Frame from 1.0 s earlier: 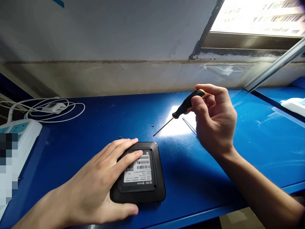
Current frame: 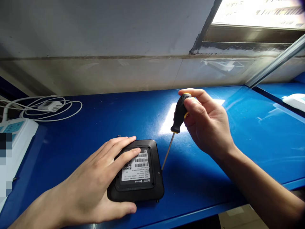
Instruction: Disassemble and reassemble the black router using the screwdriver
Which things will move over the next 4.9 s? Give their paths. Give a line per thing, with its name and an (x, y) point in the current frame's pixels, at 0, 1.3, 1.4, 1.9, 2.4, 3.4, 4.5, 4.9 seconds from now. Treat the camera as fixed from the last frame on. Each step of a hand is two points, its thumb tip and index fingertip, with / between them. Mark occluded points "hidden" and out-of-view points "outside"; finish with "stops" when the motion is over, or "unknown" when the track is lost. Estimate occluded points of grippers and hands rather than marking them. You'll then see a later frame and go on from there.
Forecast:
black router: (136, 170) (152, 183) (155, 186) (151, 176) (150, 168) (150, 168) (145, 159) (146, 159)
black and yellow screwdriver: (178, 121) (150, 119) (146, 120) (161, 116) (159, 127) (173, 112) (183, 109) (183, 111)
small black screw: (119, 135) (119, 135) (118, 135) (131, 149) (134, 170) hidden hidden hidden
left hand: (125, 195)/(141, 152) (145, 217)/(154, 164) (147, 218)/(156, 166) (148, 216)/(147, 144) (148, 210)/(143, 139) (129, 166)/(140, 140) (131, 177)/(134, 135) (130, 177)/(135, 134)
right hand: (184, 99)/(180, 94) (159, 113)/(168, 106) (155, 115)/(164, 108) (173, 102)/(173, 96) (168, 111)/(164, 104) (174, 105)/(182, 85) (186, 97)/(191, 82) (186, 98)/(192, 79)

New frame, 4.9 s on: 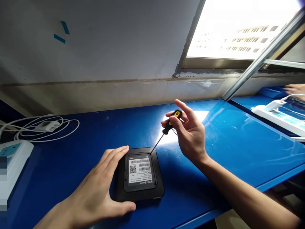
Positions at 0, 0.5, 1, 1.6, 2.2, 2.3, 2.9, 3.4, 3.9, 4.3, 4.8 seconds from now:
black router: (140, 173) (139, 172) (140, 172) (140, 174) (137, 168) stops
black and yellow screwdriver: (168, 127) (169, 131) (169, 128) (166, 128) (164, 137) (163, 139) (164, 140) (165, 141) stops
right hand: (169, 117)/(173, 102) (173, 119)/(176, 108) (183, 116)/(176, 103) (168, 120)/(174, 103) (164, 123)/(164, 111) (163, 126)/(164, 112) (178, 124)/(167, 112) (173, 125)/(168, 112) (169, 128)/(167, 115) (169, 128)/(167, 114) (176, 127)/(166, 115)

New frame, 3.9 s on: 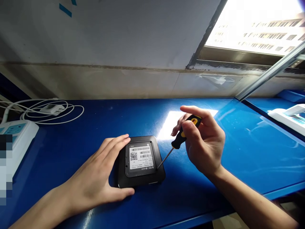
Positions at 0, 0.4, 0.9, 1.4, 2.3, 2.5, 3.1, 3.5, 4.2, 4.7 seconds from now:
black router: (141, 160) (140, 161) (141, 160) (144, 161) stops
black and yellow screwdriver: (180, 139) (177, 138) (177, 138) (160, 136) (154, 140) (155, 142) (155, 140) (157, 142) (161, 134) (179, 118)
left hand: (129, 182)/(131, 140) (128, 183)/(132, 141) (130, 184)/(131, 140) (134, 190)/(135, 144) (136, 196)/(137, 144) (137, 196)/(137, 144) (136, 194)/(137, 144) (137, 194)/(137, 144) stops
right hand: (183, 123)/(181, 108) (182, 122)/(181, 106) (190, 122)/(180, 107) (167, 131)/(173, 110) (169, 133)/(167, 106) (170, 132)/(165, 112) (168, 132)/(165, 110) (164, 132)/(162, 116) (163, 124)/(165, 110) (185, 106)/(188, 93)

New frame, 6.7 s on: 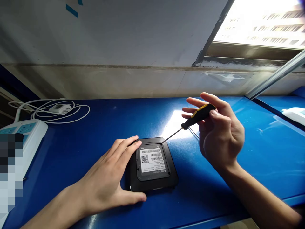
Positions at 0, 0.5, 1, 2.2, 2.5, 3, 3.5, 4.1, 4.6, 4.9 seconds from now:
black router: (152, 163) (152, 163) (146, 154) (144, 153) (144, 153) (144, 153) (144, 154) (154, 158) stops
black and yellow screwdriver: (190, 122) (189, 121) (194, 124) (186, 133) (186, 133) (187, 135) (186, 135) (177, 136) (169, 141) (168, 140)
left hand: (141, 192)/(143, 143) (141, 190)/(143, 142) (136, 176)/(136, 135) (135, 176)/(134, 135) (135, 176)/(135, 135) (135, 177)/(134, 135) (134, 176)/(134, 135) (145, 185)/(143, 137) stops
right hand: (210, 106)/(201, 95) (203, 107)/(199, 96) (209, 107)/(208, 93) (209, 113)/(195, 105) (206, 113)/(194, 104) (212, 113)/(195, 106) (194, 123)/(198, 108) (195, 124)/(196, 107) (180, 135)/(186, 116) (180, 134)/(181, 117)

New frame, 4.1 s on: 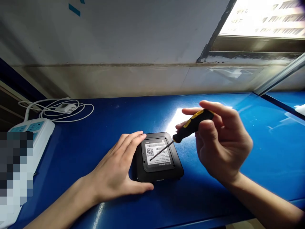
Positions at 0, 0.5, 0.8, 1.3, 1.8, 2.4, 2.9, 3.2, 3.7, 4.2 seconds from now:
black and yellow screwdriver: (183, 133) (174, 139) (173, 138) (173, 137) (173, 133) (173, 133) (181, 124) (194, 117) (201, 120) (184, 135)
right hand: (201, 121)/(203, 103) (186, 132)/(192, 112) (186, 131)/(187, 114) (184, 129)/(186, 111) (190, 121)/(181, 106) (181, 125)/(178, 108) (188, 110)/(190, 98) (202, 103)/(206, 91) (199, 100)/(200, 93) (172, 126)/(171, 124)

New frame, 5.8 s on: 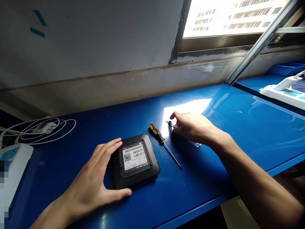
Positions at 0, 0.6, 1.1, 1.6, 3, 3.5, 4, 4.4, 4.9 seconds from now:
black router: (135, 160) (135, 160) (129, 156) (129, 156) stops
small clear blue screwdriver: (179, 130) (171, 125) (164, 129) (162, 130) (176, 157) (171, 137) (160, 132) (155, 134) (174, 136)
left hand: (127, 182)/(122, 142) (128, 182)/(122, 142) (122, 176)/(116, 138) (123, 177)/(117, 138) (120, 179)/(117, 139) (119, 180)/(117, 140) (120, 180)/(117, 140) (120, 180)/(117, 140) (122, 182)/(118, 140)

